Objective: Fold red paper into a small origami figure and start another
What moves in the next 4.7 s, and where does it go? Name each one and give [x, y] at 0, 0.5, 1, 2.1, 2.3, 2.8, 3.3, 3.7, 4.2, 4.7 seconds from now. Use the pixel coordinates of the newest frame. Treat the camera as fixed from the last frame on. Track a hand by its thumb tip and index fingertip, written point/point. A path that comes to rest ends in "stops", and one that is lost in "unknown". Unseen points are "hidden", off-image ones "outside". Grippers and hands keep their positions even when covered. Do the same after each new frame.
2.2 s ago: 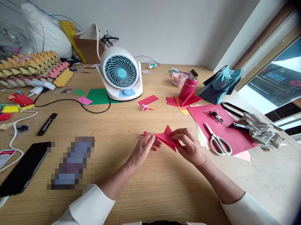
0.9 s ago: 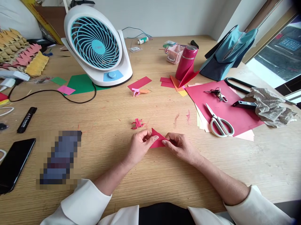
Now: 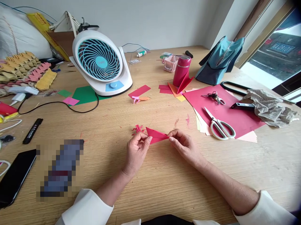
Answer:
red origami paper triangle: [155, 136] [163, 142] [167, 158] [159, 158] [157, 155] [160, 156] [161, 156] [166, 153] [164, 156] [166, 154]
left hand: [152, 137]/[148, 144] [159, 149]/[159, 150] [163, 149]/[162, 153] [156, 148]/[153, 155] [153, 141]/[154, 152] [153, 158]/[160, 155] [155, 160]/[162, 152] [160, 168]/[163, 154] [159, 171]/[164, 155] [162, 172]/[164, 155]
right hand: [170, 137]/[169, 139] [165, 146]/[164, 147] [168, 150]/[167, 153] [165, 157]/[161, 156] [166, 156]/[165, 155] [168, 156]/[168, 158] [170, 160]/[170, 160] [180, 139]/[182, 143] [170, 154]/[171, 157] [178, 152]/[176, 153]

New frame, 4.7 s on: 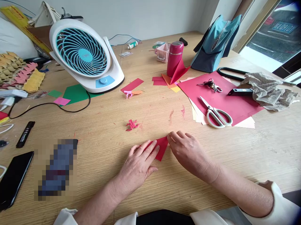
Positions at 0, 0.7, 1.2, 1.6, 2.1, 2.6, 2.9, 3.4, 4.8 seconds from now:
left hand: [158, 165]/[159, 149] [163, 182]/[161, 151] [161, 185]/[165, 154] [158, 194]/[163, 161] [160, 158]/[161, 148] [156, 153]/[160, 142] [156, 153]/[160, 140] [156, 154]/[160, 148] [154, 155]/[159, 146]
right hand: [173, 144]/[172, 146] [159, 173]/[155, 145] [163, 164]/[164, 138] [163, 162]/[165, 137] [169, 142]/[169, 137] [168, 139]/[170, 136] [166, 141]/[170, 139] [164, 143]/[170, 141] [167, 146]/[165, 148]

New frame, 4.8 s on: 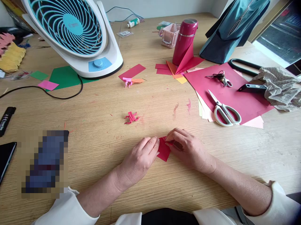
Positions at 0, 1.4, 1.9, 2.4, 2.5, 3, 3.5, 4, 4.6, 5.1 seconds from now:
right hand: [170, 143]/[168, 145] [170, 153]/[162, 150] [171, 154]/[162, 152] [171, 155]/[162, 154] [171, 155]/[162, 154] [171, 156]/[162, 155] [171, 156]/[162, 156] [174, 154]/[161, 151] stops

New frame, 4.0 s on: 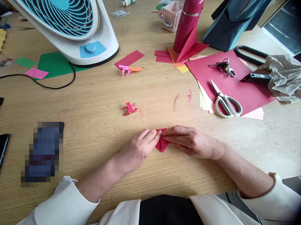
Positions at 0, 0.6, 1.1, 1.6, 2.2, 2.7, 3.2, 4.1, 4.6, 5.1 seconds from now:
red origami paper triangle: [161, 142] [162, 142] [163, 143] [163, 142] [163, 141] [163, 141] [162, 138] [157, 137] [158, 141] [159, 143]
left hand: [153, 142]/[162, 133] [153, 143]/[162, 135] [151, 144]/[162, 136] [153, 144]/[162, 136] [151, 145]/[163, 136] [151, 145]/[163, 137] [153, 146]/[165, 138] [152, 154]/[165, 145] [151, 141]/[155, 133] [156, 136]/[154, 132]
right hand: [173, 144]/[160, 142] [173, 144]/[161, 142] [173, 144]/[160, 142] [173, 145]/[161, 142] [176, 145]/[162, 140] [177, 146]/[164, 141] [178, 149]/[170, 148] [171, 143]/[158, 136] [172, 146]/[160, 139] [172, 148]/[164, 143]

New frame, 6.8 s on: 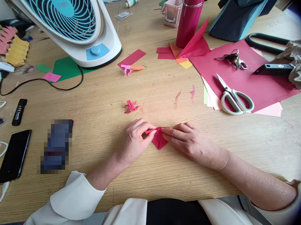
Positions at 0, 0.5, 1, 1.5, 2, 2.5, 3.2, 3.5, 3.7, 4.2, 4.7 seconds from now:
left hand: [154, 130]/[156, 133] [152, 129]/[154, 133] [152, 128]/[154, 131] [149, 126]/[153, 130] [148, 123]/[155, 129] [155, 132]/[156, 133] [155, 135]/[160, 132] [155, 139]/[162, 135] [155, 140]/[163, 136] [152, 143]/[163, 138] [152, 144]/[164, 139]

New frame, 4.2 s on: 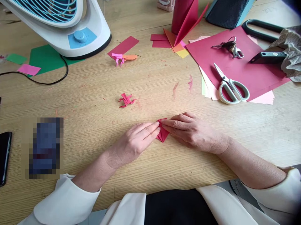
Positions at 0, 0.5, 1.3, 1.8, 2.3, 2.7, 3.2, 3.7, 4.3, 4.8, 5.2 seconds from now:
left hand: [151, 137]/[162, 132] [151, 138]/[163, 132] [150, 138]/[164, 132] [149, 138]/[162, 132] [149, 138]/[161, 130] [153, 136]/[160, 126] [154, 134]/[160, 125] [154, 136]/[160, 126] [145, 136]/[159, 128] [156, 149]/[157, 128] [158, 161]/[157, 129]
right hand: [174, 134]/[160, 127] [175, 136]/[162, 131] [175, 140]/[165, 137] [175, 143]/[164, 140] [173, 145]/[160, 140] [173, 146]/[160, 141] [173, 145]/[159, 139] [165, 131]/[158, 126] [165, 132]/[158, 129] [165, 133]/[157, 127] [168, 138]/[158, 130]

